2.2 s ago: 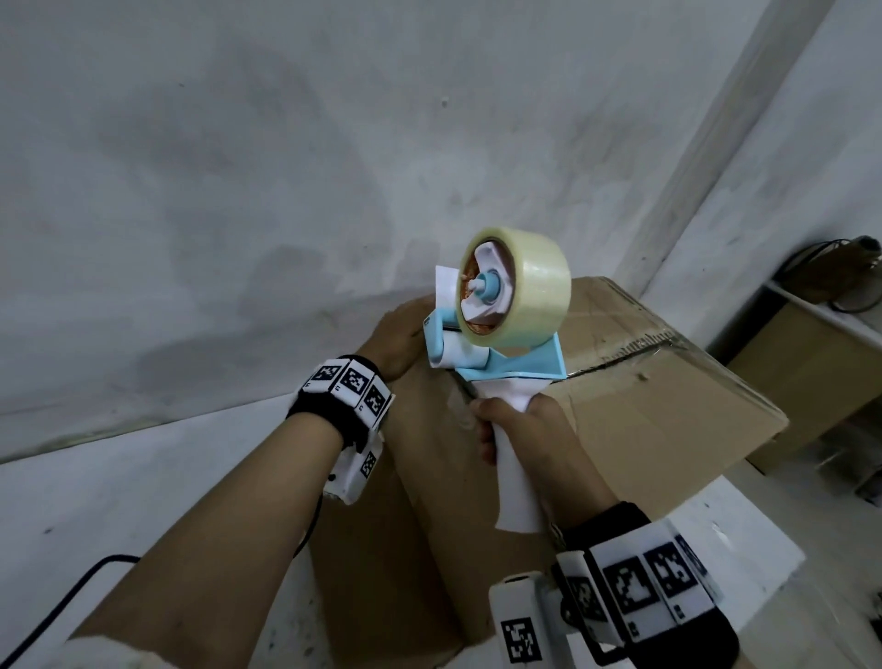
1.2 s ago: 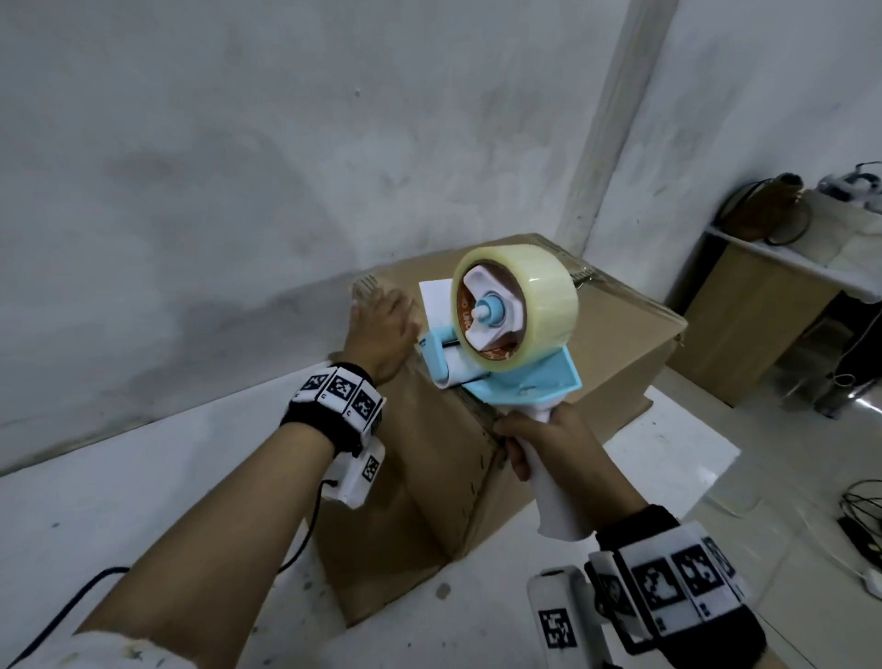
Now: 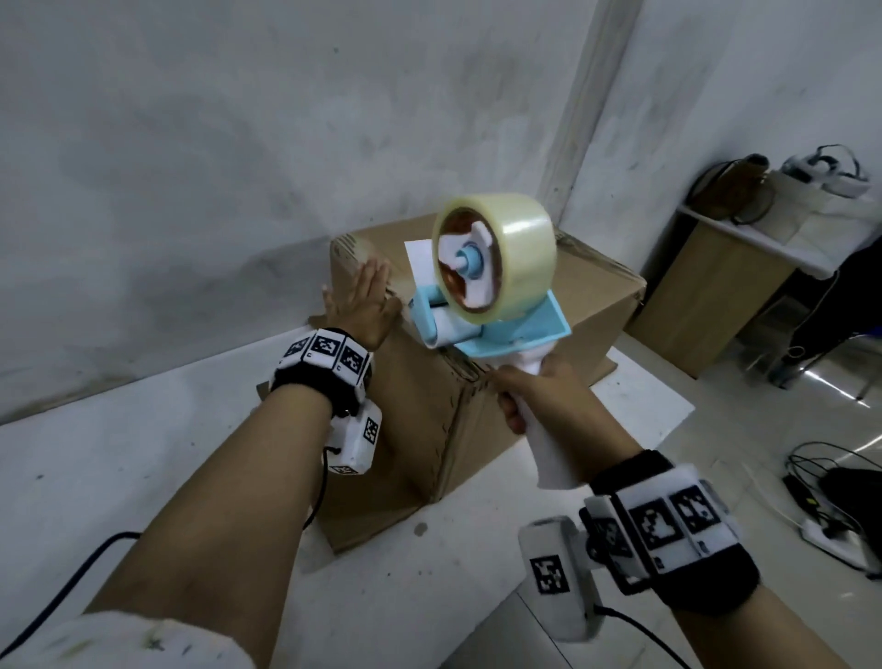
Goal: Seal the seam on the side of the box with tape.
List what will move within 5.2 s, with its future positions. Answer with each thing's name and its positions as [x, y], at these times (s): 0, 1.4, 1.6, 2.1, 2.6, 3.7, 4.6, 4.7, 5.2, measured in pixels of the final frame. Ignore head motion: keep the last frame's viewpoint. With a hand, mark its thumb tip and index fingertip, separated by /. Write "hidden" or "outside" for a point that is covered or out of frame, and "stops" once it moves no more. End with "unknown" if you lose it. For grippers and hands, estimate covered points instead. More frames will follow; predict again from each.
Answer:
blue and white tape dispenser with clear tape roll: [493, 317] [588, 441] [587, 447] [585, 457] [589, 449] [595, 326] [528, 328] stops
left hand: [396, 298]/[385, 266] [473, 355]/[454, 329] [475, 357]/[454, 322] [483, 367]/[457, 329] [466, 369]/[446, 324] [485, 376]/[456, 344] [441, 368]/[446, 350] [450, 363]/[447, 335] [446, 328]/[409, 307]
right hand: [494, 383]/[501, 392] [562, 506]/[586, 538] [555, 507]/[571, 529] [543, 506]/[550, 533] [556, 504]/[581, 533] [556, 380]/[559, 370] [489, 368]/[504, 342] [493, 370]/[505, 341] [499, 368]/[503, 337]

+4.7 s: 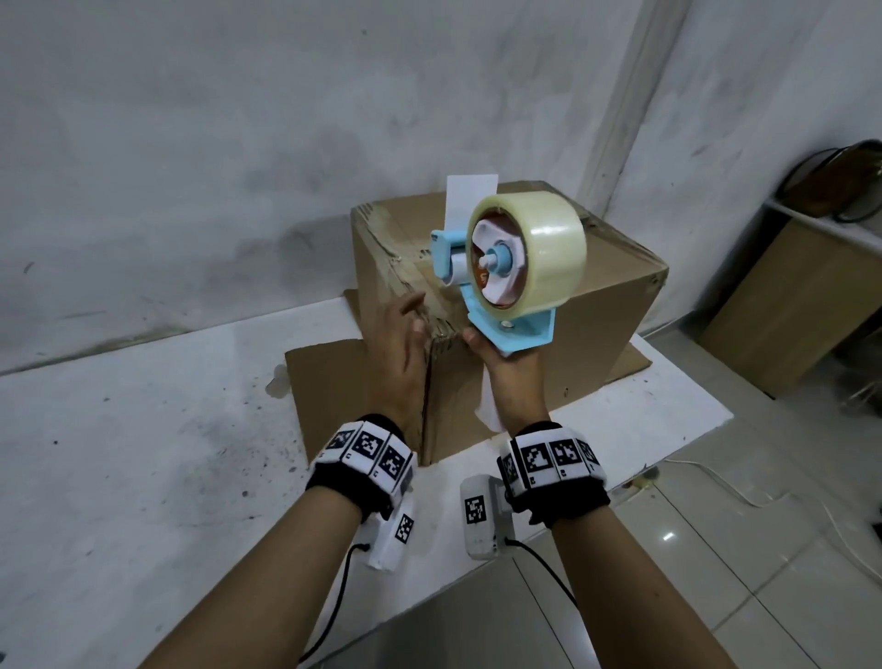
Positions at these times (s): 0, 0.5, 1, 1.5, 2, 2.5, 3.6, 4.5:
blue and white tape dispenser with clear tape roll: [510, 297] [508, 293] [509, 297] [491, 284] [431, 234] [480, 183] [447, 214] [443, 213]
left hand: [417, 322]/[422, 298] [424, 292]/[397, 272] [429, 316]/[421, 286] [394, 249]/[387, 230] [384, 228]/[387, 215] [351, 220]/[364, 214] [350, 215]/[353, 223] [402, 256]/[399, 235]
right hand: [462, 335]/[486, 311] [463, 331]/[484, 307] [465, 331]/[486, 307] [463, 312]/[484, 288] [420, 287]/[424, 285] [459, 258]/[454, 249] [426, 262]/[428, 274] [425, 268]/[425, 277]

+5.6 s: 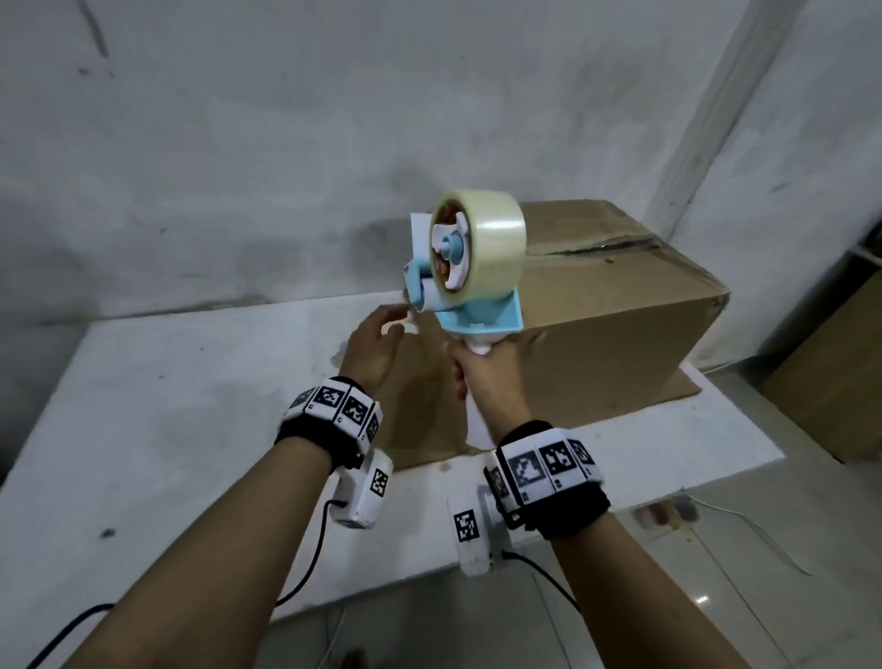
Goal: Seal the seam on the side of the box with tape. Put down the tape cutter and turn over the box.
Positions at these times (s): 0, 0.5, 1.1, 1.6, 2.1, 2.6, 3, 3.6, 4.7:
blue and white tape dispenser with clear tape roll: [471, 292] [264, 390] [243, 412] [249, 420] stops
large brown cardboard box: [551, 324] [551, 324] [551, 324] [551, 324] [551, 324] [547, 317] [532, 320] [538, 308] [539, 318]
left hand: [402, 322]/[413, 307] [185, 472]/[174, 451] [175, 506]/[146, 477] [183, 457]/[168, 456] [514, 376]/[473, 346] [496, 371]/[478, 357] [489, 386]/[463, 372] [518, 327]/[461, 332] [560, 279]/[516, 271]
right hand: [451, 344]/[462, 360] [268, 441]/[298, 418] [247, 457]/[275, 442] [359, 393]/[354, 396] [595, 359]/[610, 324] [642, 336]/[710, 303] [638, 369]/[694, 332] [689, 319]/[711, 286] [688, 262]/[673, 252]

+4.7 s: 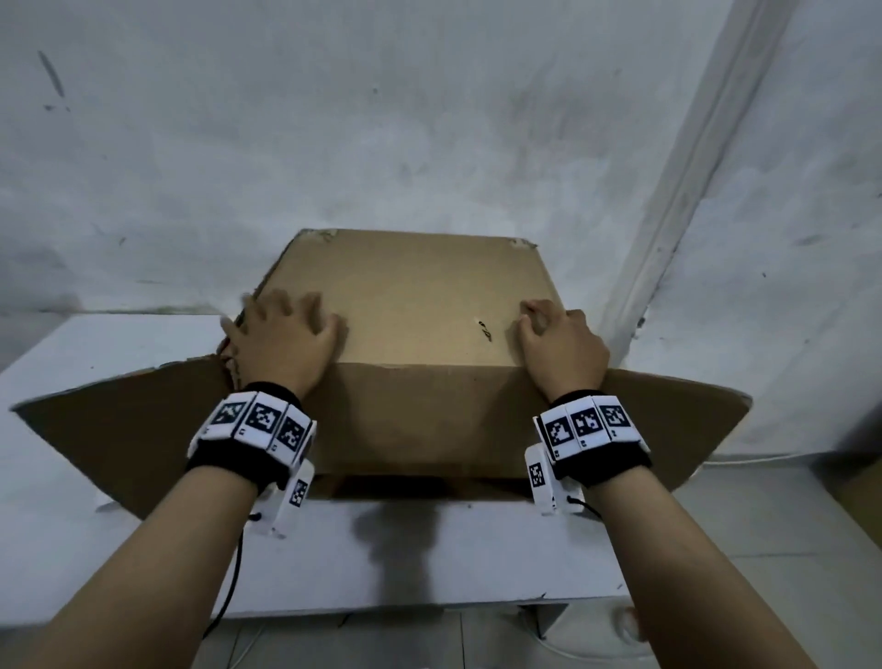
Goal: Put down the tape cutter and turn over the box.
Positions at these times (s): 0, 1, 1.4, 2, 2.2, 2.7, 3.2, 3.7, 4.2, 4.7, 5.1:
large brown cardboard box: [416, 359] [402, 348] [415, 343] [412, 327] [423, 324] [408, 322] [409, 337] [402, 325] stops
left hand: [343, 314]/[322, 301] [369, 343]/[314, 305] [264, 322]/[215, 314] [267, 306]/[245, 280] [282, 307]/[256, 279] [311, 382]/[253, 338] [181, 354]/[200, 329] [313, 324]/[299, 259] [291, 309]/[299, 276] [264, 328]/[262, 281] [239, 254]/[246, 196]
right hand: [527, 312]/[528, 299] [557, 332]/[567, 307] [560, 327]/[568, 315] [537, 329]/[557, 316] [549, 334]/[558, 323] [549, 368]/[569, 328] [609, 333]/[625, 301] [501, 333]/[521, 268] [509, 316]/[497, 283] [532, 333]/[519, 287] [555, 258]/[522, 210]

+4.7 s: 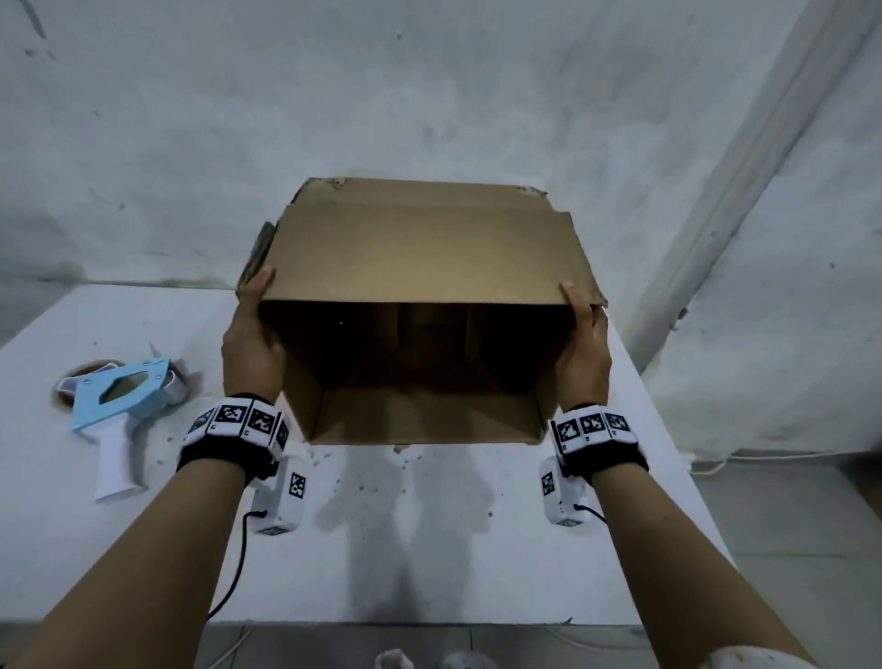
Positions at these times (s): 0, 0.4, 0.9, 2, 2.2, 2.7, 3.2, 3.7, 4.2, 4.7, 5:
large brown cardboard box: [425, 309] [419, 303] [410, 273] [409, 274] [405, 288] [423, 334] [437, 404] [474, 355] [520, 305] [592, 292] [605, 286]
left hand: [267, 321]/[264, 266] [236, 236]/[243, 165] [263, 301]/[247, 293] [331, 413]/[279, 333] [300, 402]/[244, 333] [296, 405]/[220, 356] [332, 444]/[191, 388] [387, 398]/[281, 331] [445, 344]/[367, 281] [538, 320]/[458, 267] [540, 317]/[458, 261]
right hand: [573, 335]/[563, 281] [611, 249]/[573, 189] [567, 247]/[589, 182] [514, 375]/[562, 325] [515, 385]/[575, 318] [547, 414]/[616, 336] [553, 447]/[631, 384] [562, 406]/[644, 354] [609, 353]/[677, 312] [678, 333]/[748, 291] [681, 324]/[739, 282]

